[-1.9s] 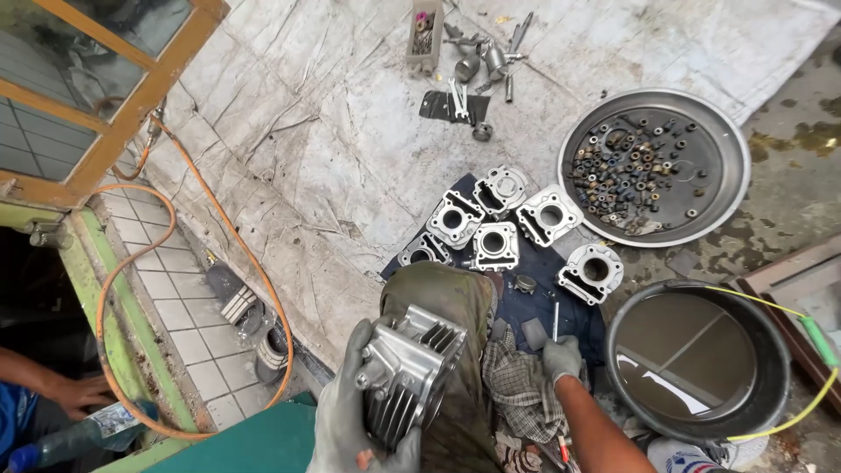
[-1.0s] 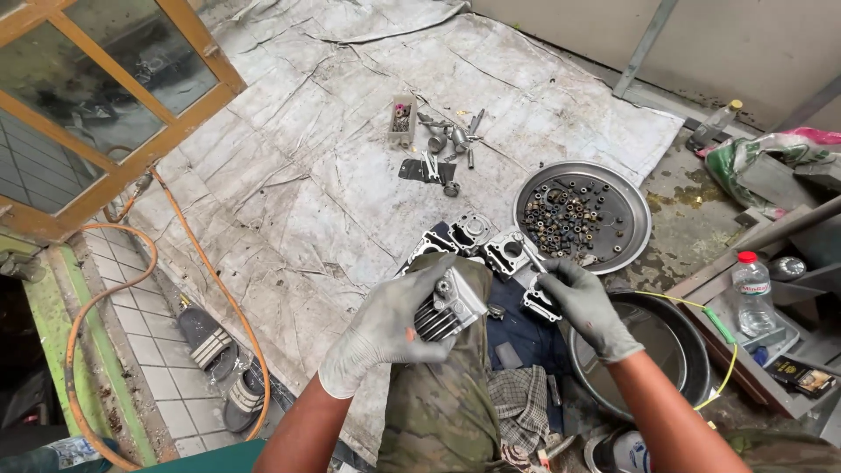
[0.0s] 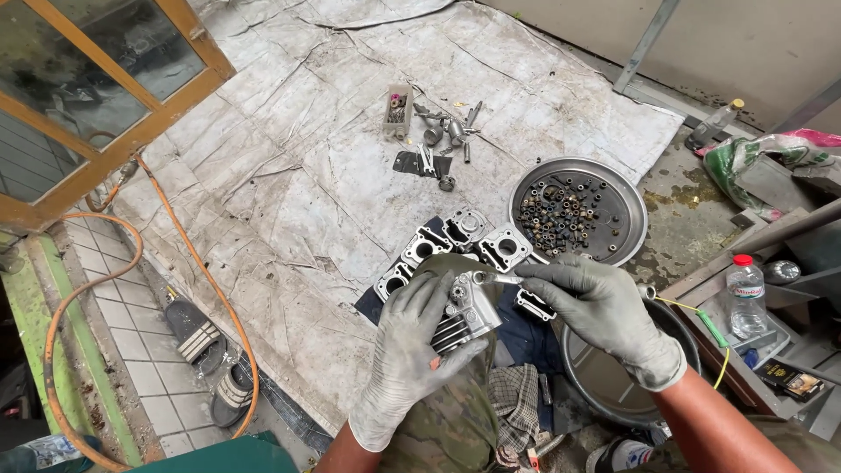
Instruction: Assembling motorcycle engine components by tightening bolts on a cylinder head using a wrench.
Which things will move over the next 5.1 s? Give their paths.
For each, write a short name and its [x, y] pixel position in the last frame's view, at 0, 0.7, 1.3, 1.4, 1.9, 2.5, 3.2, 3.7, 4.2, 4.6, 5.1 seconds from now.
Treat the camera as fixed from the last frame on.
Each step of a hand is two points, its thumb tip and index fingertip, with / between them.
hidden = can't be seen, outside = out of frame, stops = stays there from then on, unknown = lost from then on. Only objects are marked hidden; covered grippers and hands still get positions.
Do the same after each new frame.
finned silver engine cylinder: [465, 317] [453, 325] [449, 324] [449, 323] [447, 320] [449, 325] [452, 329] stops
long chrome ring wrench: [568, 284] [539, 260] [541, 267] [543, 271] [561, 305] [576, 297] [549, 284] [546, 270] [549, 251] [543, 259] [552, 271]
left hand: [486, 342]/[449, 276] [477, 352]/[438, 286] [473, 351]/[437, 283] [474, 351]/[435, 281] [471, 352]/[431, 283] [474, 354]/[436, 284] [477, 359]/[441, 288] stops
right hand: [535, 294]/[524, 280] [505, 284]/[491, 270] [486, 289]/[484, 294] [487, 289]/[492, 293] [524, 297]/[511, 273] [543, 310]/[530, 285] [516, 290]/[496, 278] [485, 298]/[482, 293] [476, 298]/[481, 284] [470, 299]/[474, 287] [477, 302]/[471, 284]

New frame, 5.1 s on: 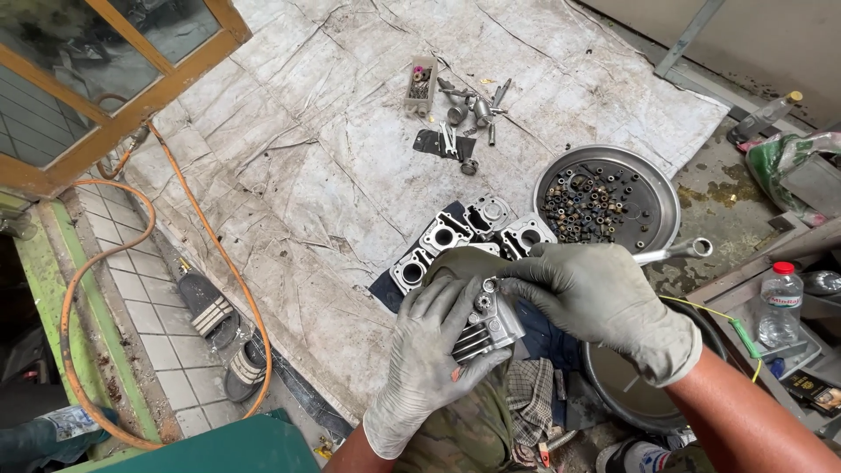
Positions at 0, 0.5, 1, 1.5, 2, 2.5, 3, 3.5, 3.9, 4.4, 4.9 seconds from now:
finned silver engine cylinder: [486, 326] [484, 323] [485, 324] [479, 325] [494, 322] [482, 305] [484, 306] [481, 304] [483, 305] [483, 307] [485, 318]
long chrome ring wrench: [597, 267] [609, 260] [594, 257] [593, 271] [606, 264] [602, 313] [577, 345] [588, 334] [566, 375] [641, 358] [602, 271]
left hand: [508, 352]/[478, 279] [510, 351]/[474, 279] [514, 355]/[477, 280] [504, 355]/[469, 283] [522, 347]/[480, 276] [511, 336]/[460, 271] [497, 344]/[464, 269] [500, 344]/[466, 273] [491, 345]/[464, 273] [512, 339]/[468, 268] [503, 358]/[487, 276]
right hand: [513, 296]/[505, 275] [535, 289]/[523, 274] [506, 290]/[512, 279] [505, 294]/[507, 275] [538, 290]/[513, 269] [565, 304]/[566, 283] [512, 342]/[508, 318] [517, 334]/[488, 296] [504, 347]/[499, 310] [563, 336]/[559, 311] [534, 285]/[521, 273]

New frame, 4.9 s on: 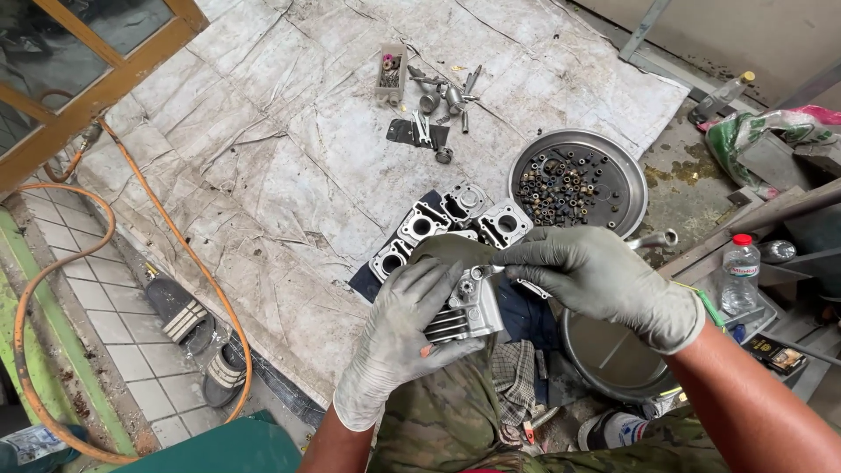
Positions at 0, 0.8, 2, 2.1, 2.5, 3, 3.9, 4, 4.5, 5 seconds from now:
finned silver engine cylinder: [463, 307] [448, 314] [450, 315] [450, 316] [444, 311] [439, 311] [449, 317] [450, 316] [447, 312] [443, 307]
long chrome ring wrench: [576, 255] [576, 274] [575, 297] [582, 302] [592, 345] [588, 312] [583, 267] [582, 266] [581, 282] [598, 299]
left hand: [483, 347]/[463, 265] [472, 361]/[457, 272] [458, 355]/[454, 276] [456, 357]/[454, 275] [459, 352]/[444, 273] [447, 360]/[443, 274] [458, 353]/[453, 279] [456, 354]/[453, 279] [457, 353]/[450, 276] [468, 352]/[444, 270]
right hand: [510, 272]/[497, 261] [511, 299]/[488, 282] [535, 316]/[512, 296] [540, 320]/[506, 298] [544, 389]/[494, 340] unknown

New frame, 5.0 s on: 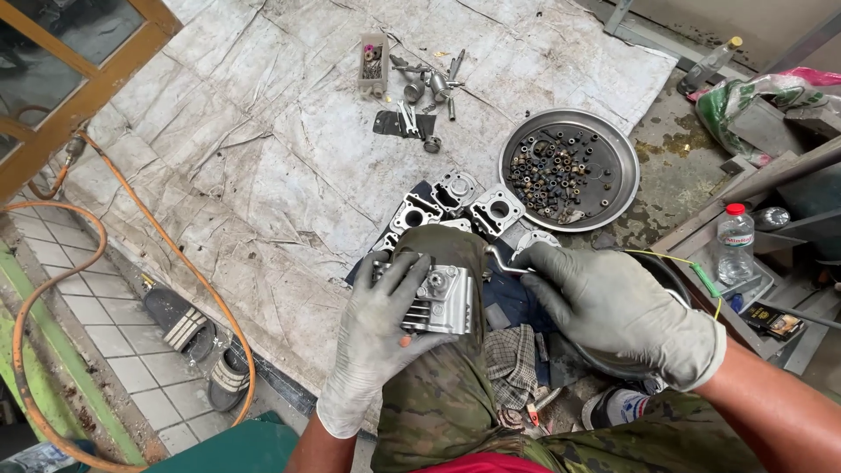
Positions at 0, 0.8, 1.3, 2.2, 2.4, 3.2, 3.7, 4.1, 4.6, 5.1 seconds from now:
finned silver engine cylinder: [431, 297] [446, 308] [446, 310] [443, 310] [445, 313] [440, 315] [448, 320] [453, 319] [445, 320] [436, 324]
long chrome ring wrench: [585, 280] [593, 279] [581, 270] [588, 272] [599, 268] [571, 259] [586, 292] [596, 269] [545, 239] [551, 259]
left hand: [459, 340]/[428, 260] [454, 342]/[448, 270] [450, 344]/[448, 273] [441, 345]/[449, 273] [448, 345]/[452, 272] [438, 339]/[450, 271] [429, 347]/[462, 282] [448, 353]/[467, 281] [426, 353]/[457, 286] [436, 357]/[450, 287]
right hand: [535, 291]/[523, 267] [533, 287]/[522, 269] [519, 290]/[505, 281] [565, 305]/[513, 262] [562, 292]/[526, 266] [526, 292]/[500, 279] [532, 315]/[514, 298] [558, 305]/[521, 287] [520, 289]/[506, 280] [509, 297]/[483, 292]

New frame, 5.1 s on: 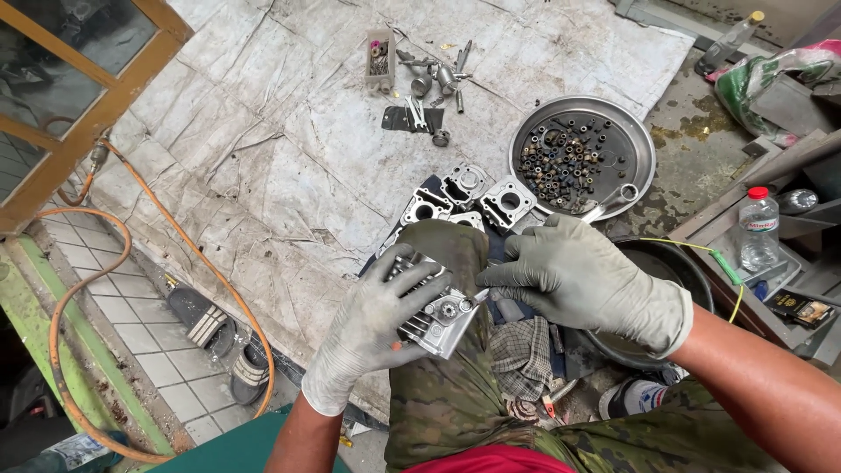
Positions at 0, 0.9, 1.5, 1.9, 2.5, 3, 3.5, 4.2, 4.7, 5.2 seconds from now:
long chrome ring wrench: [548, 248] [561, 248] [569, 244] [553, 247] [548, 257] [559, 251] [543, 260] [536, 262] [541, 273] [550, 275]
left hand: [437, 350]/[448, 280] [469, 369]/[460, 274] [439, 344]/[439, 278] [428, 348]/[438, 278] [420, 350]/[439, 279] [419, 353]/[434, 282] [406, 351]/[418, 281] [420, 357]/[419, 281] [412, 369]/[423, 283] [427, 311]/[418, 277]
right hand: [506, 289]/[481, 284] [528, 289]/[513, 276] [521, 283]/[502, 271] [522, 283]/[488, 275] [507, 299]/[505, 285] [516, 289]/[511, 276] [506, 300]/[485, 282] [495, 302]/[474, 286] [497, 306]/[474, 289] [488, 309]/[486, 292]

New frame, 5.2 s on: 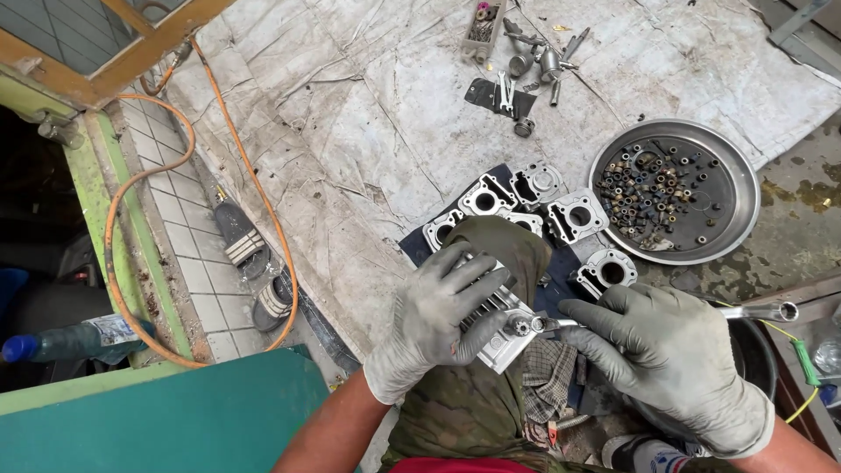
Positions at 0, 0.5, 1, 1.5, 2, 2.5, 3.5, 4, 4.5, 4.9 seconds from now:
finned silver engine cylinder: [499, 326] [498, 320] [498, 313] [501, 315] [504, 324] [516, 326] [509, 327] [510, 321] [516, 329] [518, 328]
long chrome ring wrench: [661, 318] [657, 305] [652, 284] [647, 281] [638, 274] [669, 344] [656, 298] [620, 340] [596, 343] [596, 354]
left hand: [503, 311]/[504, 274] [475, 302]/[502, 272] [480, 295]/[498, 269] [477, 298]/[499, 268] [477, 300]/[508, 273] [494, 302]/[519, 275] [487, 308]/[514, 280] [489, 302]/[516, 272] [504, 306]/[525, 277] [506, 303]/[527, 275]
right hand: [573, 331]/[574, 312] [569, 304]/[593, 312] [564, 292]/[599, 306] [561, 285]/[600, 303] [570, 279]/[585, 296] [595, 334]/[580, 304] [593, 290]/[588, 266] [586, 305]/[594, 300] [537, 331]/[567, 287] [542, 341]/[554, 320]

